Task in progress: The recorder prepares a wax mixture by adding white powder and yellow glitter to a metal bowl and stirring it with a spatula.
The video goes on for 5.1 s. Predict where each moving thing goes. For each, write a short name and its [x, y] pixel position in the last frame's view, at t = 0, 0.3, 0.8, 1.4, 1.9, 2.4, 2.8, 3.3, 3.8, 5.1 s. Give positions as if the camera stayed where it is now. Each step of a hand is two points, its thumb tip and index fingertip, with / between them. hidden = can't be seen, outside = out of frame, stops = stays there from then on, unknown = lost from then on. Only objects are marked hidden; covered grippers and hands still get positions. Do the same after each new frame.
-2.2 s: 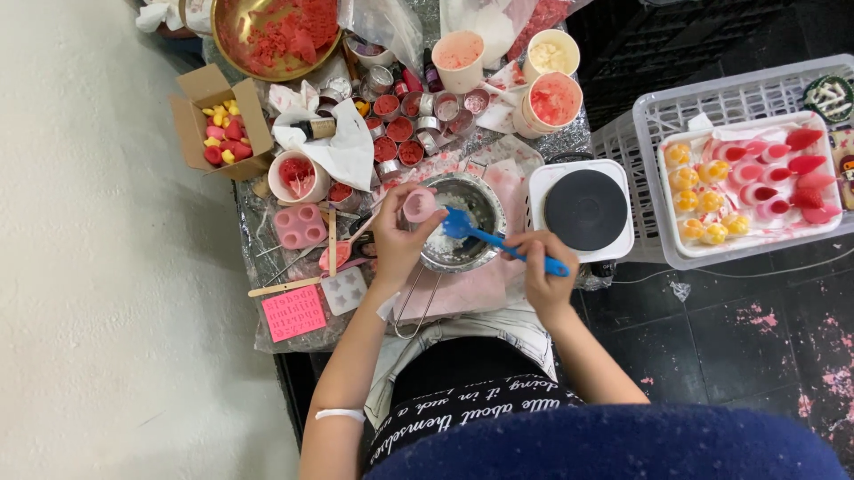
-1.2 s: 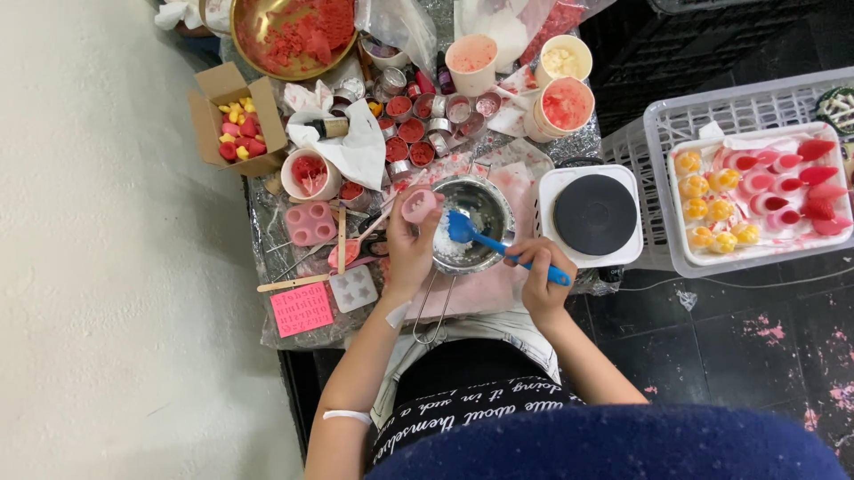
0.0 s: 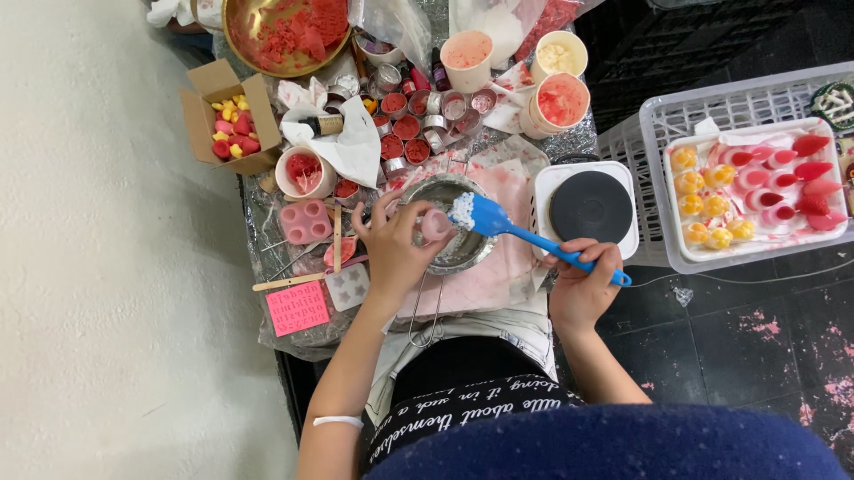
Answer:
blue silicone spatula: [527, 236] [516, 252] [524, 247] [495, 258] [500, 250] [540, 240] [528, 252] [522, 246] [496, 239] [529, 251]
small pink cup-shaped mold: [435, 225] [443, 221] [421, 210] [423, 207] [413, 207] [433, 225] [448, 222] [427, 215] [417, 214] [445, 219]
left hand: [456, 232]/[431, 208] [459, 235]/[438, 204] [445, 220]/[421, 196] [446, 211]/[425, 190] [432, 211]/[414, 189] [455, 233]/[433, 208] [472, 238]/[449, 207] [449, 227]/[414, 183] [438, 225]/[410, 182] [464, 229]/[436, 181]
right hand: [611, 250]/[586, 258] [588, 278]/[566, 280] [589, 261]/[565, 268] [548, 257]/[528, 270] [568, 251]/[546, 263] [622, 255]/[597, 263] [607, 291]/[581, 282] [581, 253]/[557, 261] [543, 237]/[525, 247] [603, 278]/[581, 277]

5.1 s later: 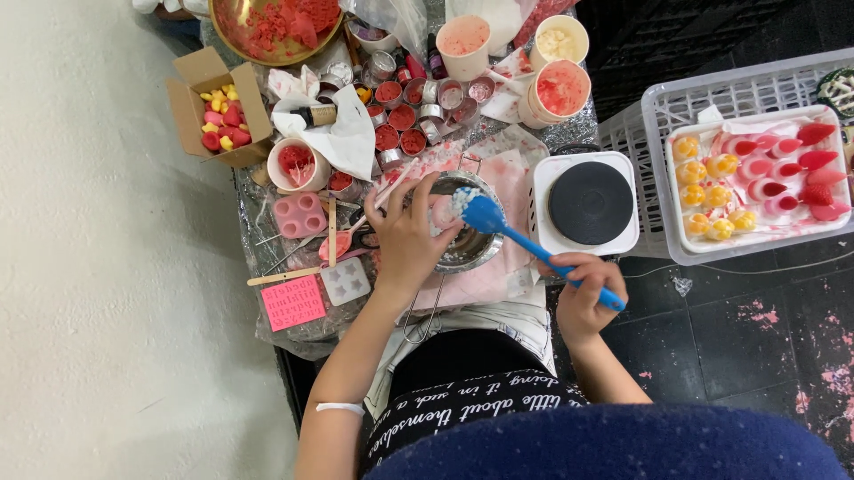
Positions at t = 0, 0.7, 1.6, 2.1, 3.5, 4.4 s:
blue silicone spatula: [528, 245] [519, 236] [489, 238] [502, 234] [518, 234] [493, 226]
small pink cup-shaped mold: [443, 213] [421, 203] [415, 203] [401, 202] [430, 223] [459, 150]
left hand: [462, 224]/[433, 175] [447, 215]/[408, 168] [437, 212]/[403, 169] [425, 208]/[384, 167] [448, 236]/[427, 199] [472, 168]/[467, 130]
right hand: [603, 274]/[581, 272] [567, 254]/[550, 253] [542, 248]/[526, 258] [564, 254]/[543, 260] [569, 278]/[552, 267] [530, 220]/[526, 209]

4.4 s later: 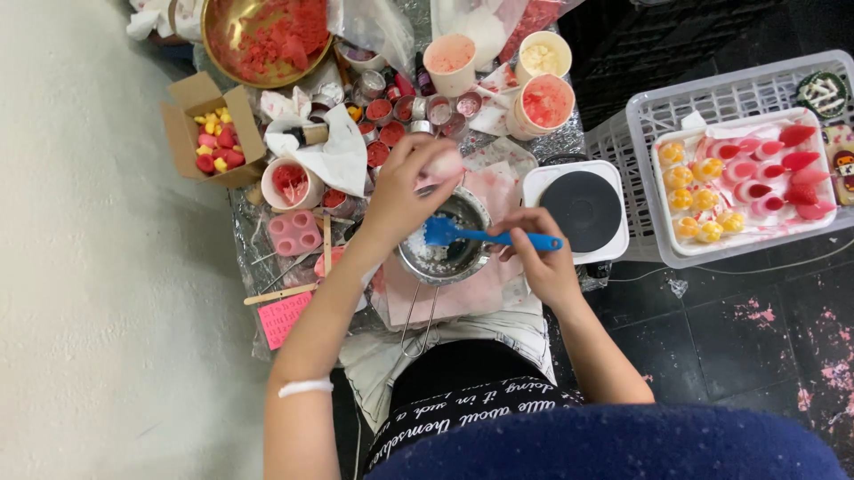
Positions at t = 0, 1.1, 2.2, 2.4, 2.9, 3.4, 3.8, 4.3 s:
blue silicone spatula: [480, 236] [477, 234] [657, 245] [657, 238] [651, 238] [647, 237] [645, 237] [637, 238]
small pink cup-shaped mold: [443, 164] [491, 112] stops
steel melting bowl with wire handle: [444, 235] [444, 235] [578, 222] [590, 227] [597, 216] stops
left hand: [457, 181]/[450, 145] [431, 217]/[400, 178] [538, 299]/[539, 283] [540, 293]/[540, 282] [404, 203]/[403, 192] [417, 191]/[409, 186] [567, 195]/[567, 187] [475, 160]/[480, 157]
right hand: [516, 229]/[512, 218] [504, 247]/[508, 249] [760, 264]/[699, 258] [769, 260]/[718, 251] [751, 251]/[695, 245] [740, 247]/[692, 243] [730, 251]/[686, 247] [727, 254]/[679, 248]

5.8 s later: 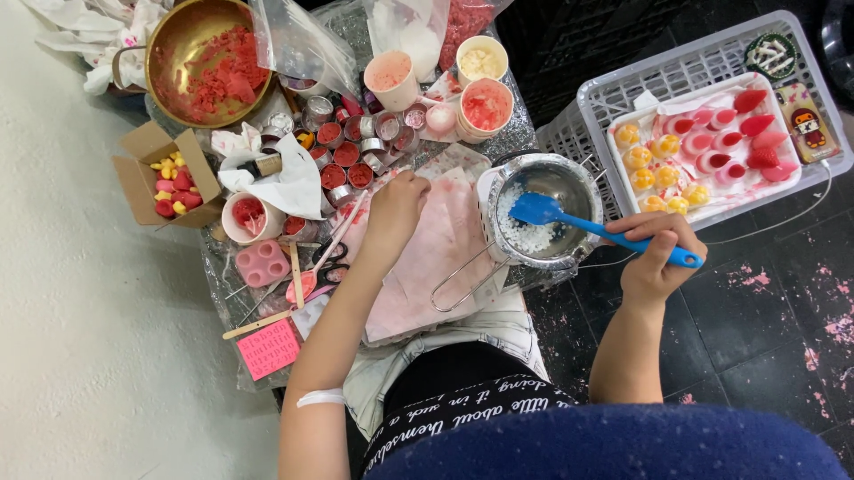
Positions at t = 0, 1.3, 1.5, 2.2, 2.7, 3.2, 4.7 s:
blue silicone spatula: [594, 228] [616, 224] [594, 218] [622, 219] [622, 218] [590, 208] [606, 192]
left hand: [426, 198]/[425, 191] [500, 290]/[476, 232] [486, 272]/[479, 237] [485, 251]/[483, 208] [482, 254]/[483, 217] [480, 253]/[477, 218] [484, 258]/[480, 224]
right hand: [674, 233]/[634, 232] [666, 204]/[640, 219] [662, 185]/[627, 209] [693, 199]/[648, 209] [698, 189]/[648, 206] [635, 200]/[660, 183] [627, 187]/[636, 191]

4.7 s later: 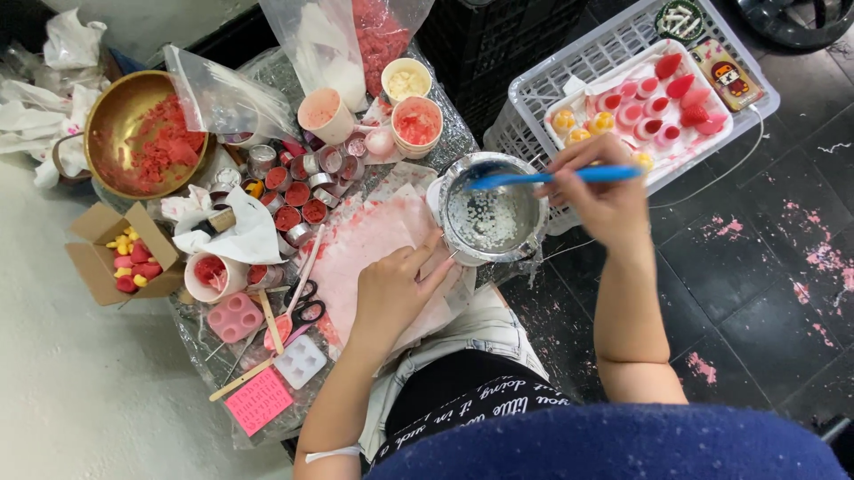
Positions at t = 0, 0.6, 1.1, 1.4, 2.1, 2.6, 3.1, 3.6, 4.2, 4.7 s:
blue silicone spatula: [544, 177] [527, 190] [522, 176] [548, 214] [550, 191] [544, 199] [522, 210] stops
right hand: [561, 169]/[570, 170] [530, 183]/[530, 177] [528, 175]/[529, 173] [554, 178]/[553, 196] [553, 164]/[543, 188] [524, 201]/[538, 198] [533, 180]/[526, 209] [529, 180]/[530, 208] [538, 193]/[530, 212] [532, 175]/[528, 202]

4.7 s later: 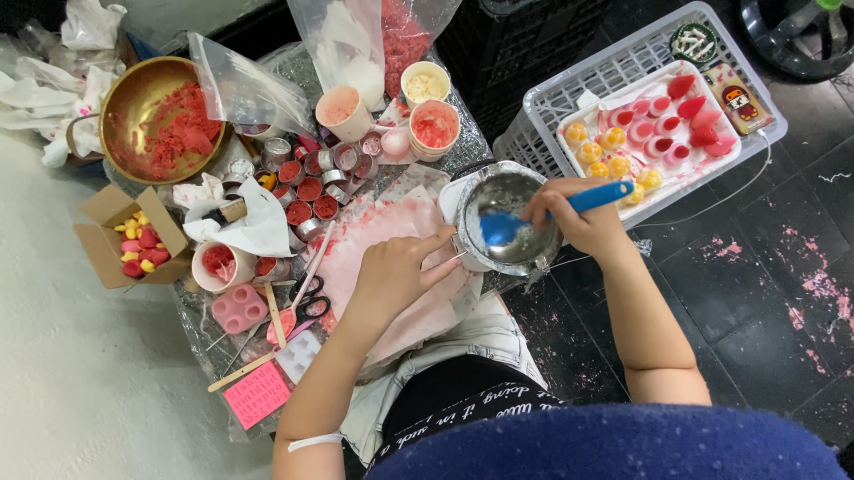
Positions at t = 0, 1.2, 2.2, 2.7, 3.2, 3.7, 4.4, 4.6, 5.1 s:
blue silicone spatula: [544, 213] [543, 204] [560, 197] [550, 208] stops
small yellow bottle with black cap: [267, 181] [267, 181] [267, 181] [267, 181] [267, 181] [330, 205] [450, 249] [456, 246] [462, 234]
left hand: [455, 262]/[450, 230] [460, 268]/[453, 234] [453, 252]/[445, 209] [370, 284]/[340, 243] [252, 286]/[246, 271] [265, 185]/[265, 186] [431, 276]/[413, 247] [439, 266]/[422, 253] [440, 257]/[427, 231]
right hand: [551, 184]/[545, 211] [550, 177]/[548, 209] [588, 165]/[579, 174] [585, 181]/[646, 167] [584, 175]/[589, 178] [531, 198]/[537, 203] [454, 243]/[444, 237] [459, 244]/[453, 238] [464, 241]/[460, 218]

